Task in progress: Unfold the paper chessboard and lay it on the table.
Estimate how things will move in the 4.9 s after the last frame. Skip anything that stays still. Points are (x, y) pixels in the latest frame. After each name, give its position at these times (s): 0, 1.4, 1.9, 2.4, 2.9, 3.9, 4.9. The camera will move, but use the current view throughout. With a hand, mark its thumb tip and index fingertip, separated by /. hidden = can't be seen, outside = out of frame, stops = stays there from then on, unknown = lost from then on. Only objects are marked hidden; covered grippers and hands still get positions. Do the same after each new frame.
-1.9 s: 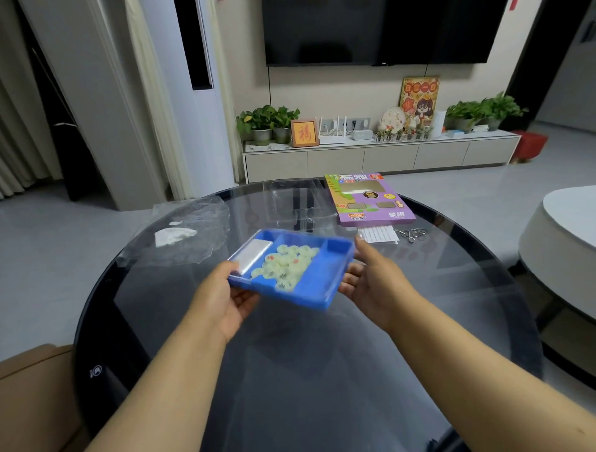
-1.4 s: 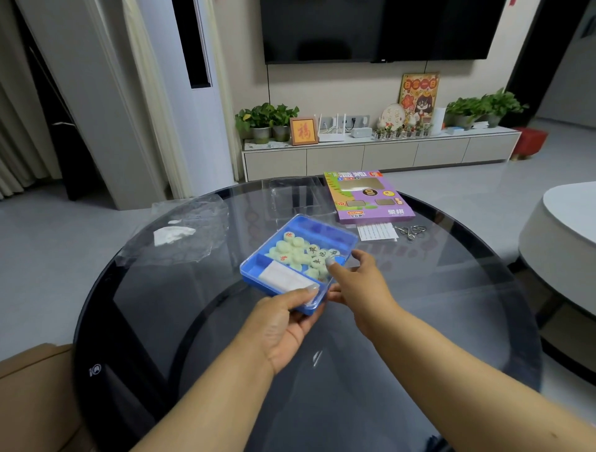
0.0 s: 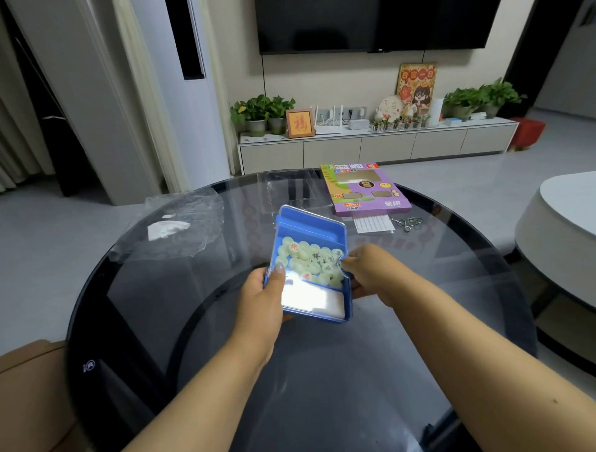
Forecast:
blue plastic tray with clear hinged lid: (311, 265) (309, 258) (307, 260) (311, 257) (304, 252) (251, 231) (198, 230)
white paper chessboard with red grid: (313, 297) (323, 290) (323, 283) (327, 282) (306, 256) (306, 219) (278, 264)
left hand: (281, 263)/(291, 268) (276, 268)/(289, 265) (323, 304)/(278, 248) (328, 302)/(285, 238) (247, 249)/(271, 249) (213, 243)/(224, 236) (177, 247)/(182, 251)
right hand: (344, 263)/(340, 272) (358, 246)/(358, 257) (343, 258)/(333, 257) (349, 252)/(340, 253) (350, 252)/(337, 251) (321, 226)/(319, 219) (292, 266)/(288, 274)

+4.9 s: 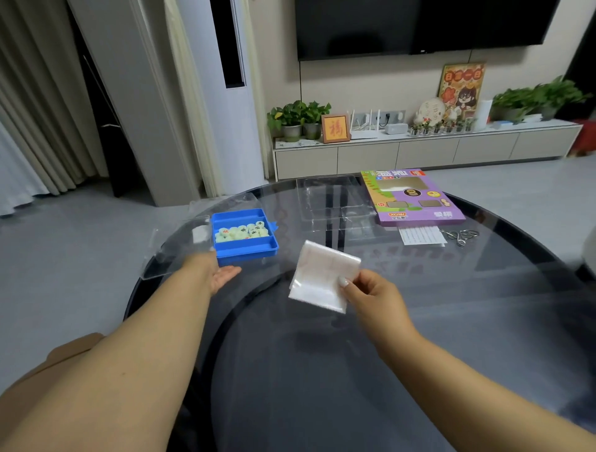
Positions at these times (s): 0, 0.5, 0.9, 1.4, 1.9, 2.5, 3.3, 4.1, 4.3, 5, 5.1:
white paper chessboard with red grid: (324, 276) (357, 274) (396, 294) (360, 297) (372, 335) (392, 366) (350, 326) (340, 344) (338, 347) (355, 335) (355, 333)
left hand: (221, 252)/(225, 255) (314, 241)/(318, 243) (343, 278)/(349, 278) (305, 257)/(313, 278) (334, 284)/(334, 316) (397, 286)/(393, 257) (321, 259)/(332, 264) (285, 244)/(286, 261) (281, 252)/(280, 270) (287, 283)/(281, 272) (300, 301)/(291, 274)
right hand: (339, 278)/(335, 287) (366, 260)/(388, 286) (402, 249)/(388, 282) (373, 281)/(383, 265) (408, 247)/(404, 258) (375, 262)/(381, 277) (397, 253)/(397, 269) (373, 260)/(396, 281) (382, 262)/(402, 280) (386, 273)/(395, 259) (376, 283)/(385, 270)

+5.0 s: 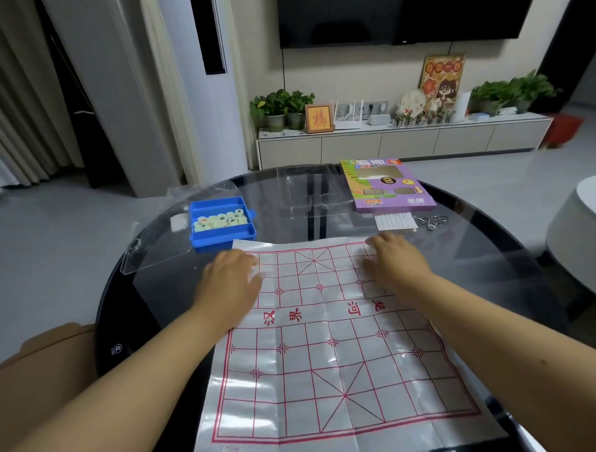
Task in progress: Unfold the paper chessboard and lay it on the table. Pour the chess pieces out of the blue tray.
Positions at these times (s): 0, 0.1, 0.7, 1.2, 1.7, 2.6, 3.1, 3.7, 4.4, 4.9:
blue plastic tray with clear hinged lid: (222, 222) (222, 222) (222, 222) (222, 222) (186, 202) (134, 285) (141, 293) (145, 292) (147, 291) (109, 295)
white paper chessboard with red grid: (327, 314) (327, 312) (328, 308) (325, 301) stops
left hand: (263, 268)/(258, 257) (276, 285)/(268, 259) (243, 249)/(242, 265) unknown
right hand: (359, 256)/(368, 244) (349, 267)/(359, 254) (321, 275)/(331, 246) (323, 275)/(331, 246) (322, 277)/(332, 247) (151, 269)/(164, 252) (121, 291)/(148, 278) (126, 280)/(144, 282) (117, 284)/(142, 292) (182, 243)/(200, 259)

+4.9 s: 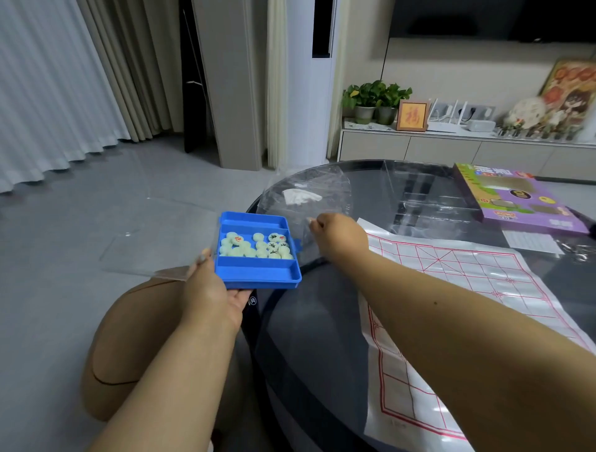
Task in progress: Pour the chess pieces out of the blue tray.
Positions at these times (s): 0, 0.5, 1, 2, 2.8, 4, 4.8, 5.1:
handful of pale round chess pieces: hidden hidden hidden (256, 242) (249, 245) hidden hidden (322, 272)
right hand: (310, 216)/(323, 235) (306, 239)/(311, 238) (302, 232)/(311, 237) (243, 242)/(265, 240) (249, 235)/(260, 239) (309, 240)/(315, 241) (310, 222)/(318, 235) (351, 194)/(332, 208)

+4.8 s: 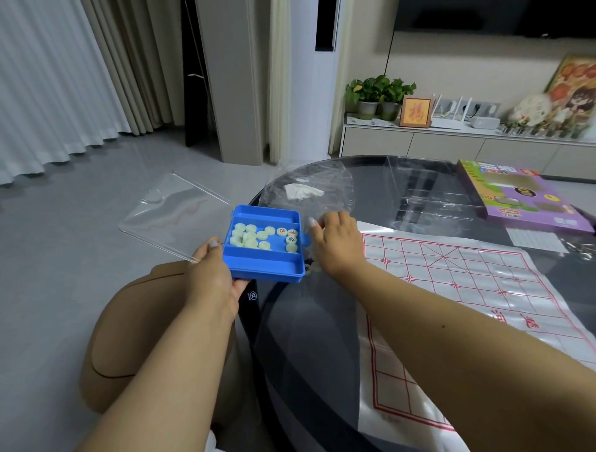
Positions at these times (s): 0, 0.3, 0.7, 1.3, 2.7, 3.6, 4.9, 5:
blue plastic tray with clear hinged lid: (265, 243) (265, 244) (265, 243) (266, 243) (262, 244) (254, 250) (259, 246) (258, 247)
handful of pale round chess pieces: hidden hidden (266, 236) hidden (233, 236) hidden (324, 241) (324, 241)
left hand: (221, 240)/(222, 235) (222, 240)/(222, 235) (221, 240)/(222, 233) (219, 241)/(223, 232) (215, 245)/(215, 238) (203, 245)/(207, 238) (206, 240)/(211, 234) (205, 240)/(211, 234)
right hand: (312, 218)/(320, 230) (354, 189)/(334, 203) (266, 230)/(286, 241) (231, 231)/(242, 228) (231, 228)/(246, 246) (318, 189)/(329, 215) (337, 188)/(311, 218) (337, 189)/(311, 219)

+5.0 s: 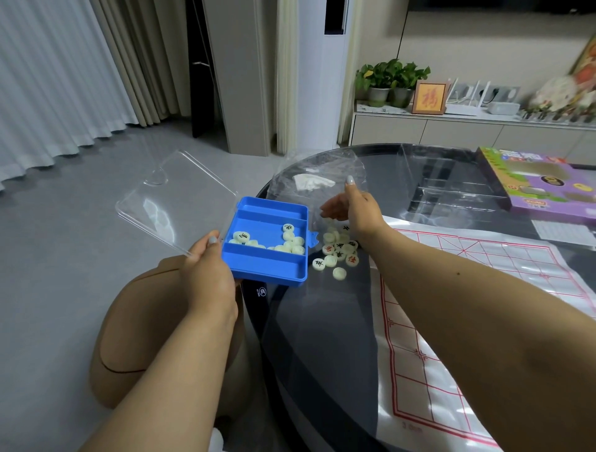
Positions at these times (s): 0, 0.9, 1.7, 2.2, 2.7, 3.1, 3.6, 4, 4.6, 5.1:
blue plastic tray with clear hinged lid: (267, 240) (267, 240) (263, 240) (264, 239) (264, 240) (265, 241) (265, 240) (262, 241) (249, 245) (251, 245)
left hand: (212, 234)/(218, 227) (212, 236)/(218, 229) (208, 239)/(213, 231) (210, 238)/(212, 229) (210, 239)/(213, 229) (211, 240)/(214, 231) (211, 239)/(214, 230) (207, 238)/(212, 232) (192, 244)/(197, 239) (195, 242)/(199, 238)
right hand: (350, 179)/(322, 211) (334, 179)/(319, 204) (245, 235)/(271, 235) (234, 232)/(254, 229) (236, 232)/(251, 242) (243, 229)/(257, 245) (244, 219)/(260, 235) (318, 196)/(327, 219) (304, 242)/(317, 250) (308, 240)/(312, 242)

